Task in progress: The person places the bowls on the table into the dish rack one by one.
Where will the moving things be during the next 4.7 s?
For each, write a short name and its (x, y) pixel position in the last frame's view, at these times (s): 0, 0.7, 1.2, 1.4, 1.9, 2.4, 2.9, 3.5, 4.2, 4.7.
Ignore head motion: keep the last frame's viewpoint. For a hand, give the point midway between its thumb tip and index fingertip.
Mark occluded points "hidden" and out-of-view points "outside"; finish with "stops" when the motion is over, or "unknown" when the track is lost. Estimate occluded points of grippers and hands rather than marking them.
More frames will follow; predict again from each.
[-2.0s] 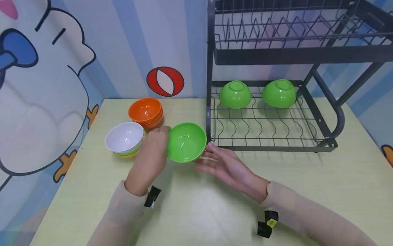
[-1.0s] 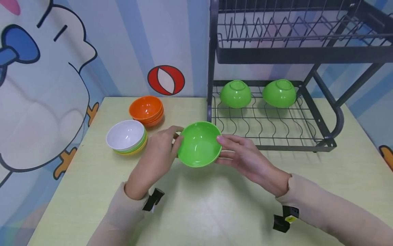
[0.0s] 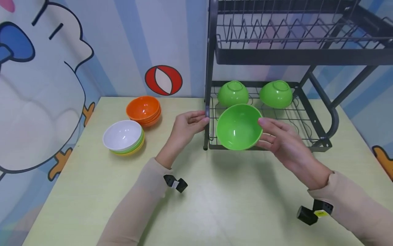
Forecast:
green plastic bowl: (239, 127) (243, 113) (235, 115) (235, 116) (232, 118) stops
right hand: (253, 121) (253, 107) (237, 104) (234, 104) (228, 105) (225, 107) (229, 109) (234, 105) (242, 106) (243, 108)

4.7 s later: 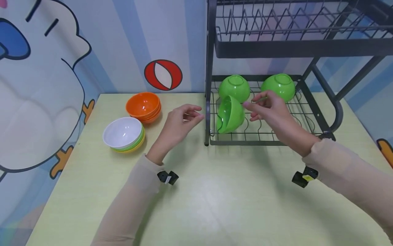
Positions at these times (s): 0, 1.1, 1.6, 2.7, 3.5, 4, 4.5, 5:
left hand: (202, 114) (152, 111) (127, 115) (113, 127) (115, 131) (114, 128) (112, 124) (118, 122)
right hand: (244, 103) (241, 117) (230, 136) (228, 164) stops

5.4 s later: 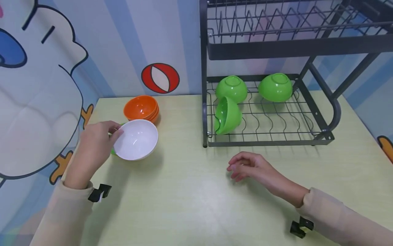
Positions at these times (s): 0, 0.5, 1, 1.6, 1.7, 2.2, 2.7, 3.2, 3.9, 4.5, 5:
white plastic bowl: (136, 140) (155, 148) (175, 158) (193, 164) (196, 164) (201, 165) (204, 165) (208, 164) (221, 163) (233, 161) (248, 152)
left hand: (128, 130) (148, 135) (166, 143) (183, 146) (185, 146) (191, 147) (193, 146) (197, 146) (202, 117) stops
right hand: (228, 162) (225, 158) (220, 156) (215, 156) (217, 156) (222, 157) (222, 159) (224, 158) (236, 158) (248, 156) (263, 147)

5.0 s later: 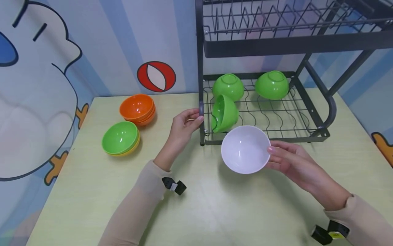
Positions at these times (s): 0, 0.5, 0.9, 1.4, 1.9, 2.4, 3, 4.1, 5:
white plastic bowl: (246, 150) (258, 134) (262, 124) (258, 112) (252, 110) (245, 111) (243, 112) stops
right hand: (260, 145) (273, 132) (275, 122) (265, 110) (255, 104) (245, 106) (241, 106) stops

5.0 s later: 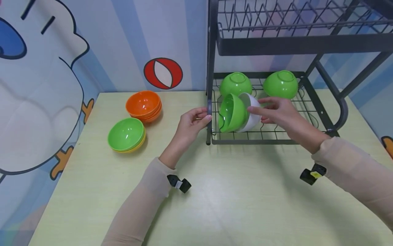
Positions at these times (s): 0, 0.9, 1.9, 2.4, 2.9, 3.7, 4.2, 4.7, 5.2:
left hand: (209, 114) (209, 115) (200, 114) (180, 112) (151, 110) (120, 119) (118, 127) (119, 131) (118, 133)
right hand: (249, 105) (257, 103) (264, 109) (263, 115) (264, 122) (264, 130) (263, 134) (261, 137) (261, 139)

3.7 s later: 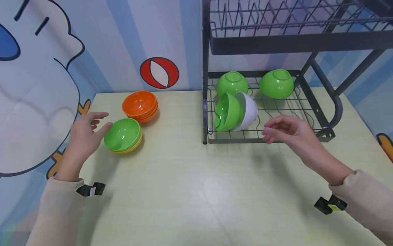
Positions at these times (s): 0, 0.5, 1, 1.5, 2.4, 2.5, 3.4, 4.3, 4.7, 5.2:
green plastic bowl: (122, 135) (122, 135) (122, 135) (122, 134) (124, 134) (124, 134) (120, 133) (126, 132) (136, 134) (147, 140)
left hand: (116, 119) (114, 127) (116, 132) (115, 133) (114, 135) (113, 135) (111, 130) (115, 126) (123, 126) (135, 130)
right hand: (259, 129) (259, 133) (257, 136) (257, 137) (258, 141) (258, 142) (254, 146) (247, 151) (244, 154) (239, 154)

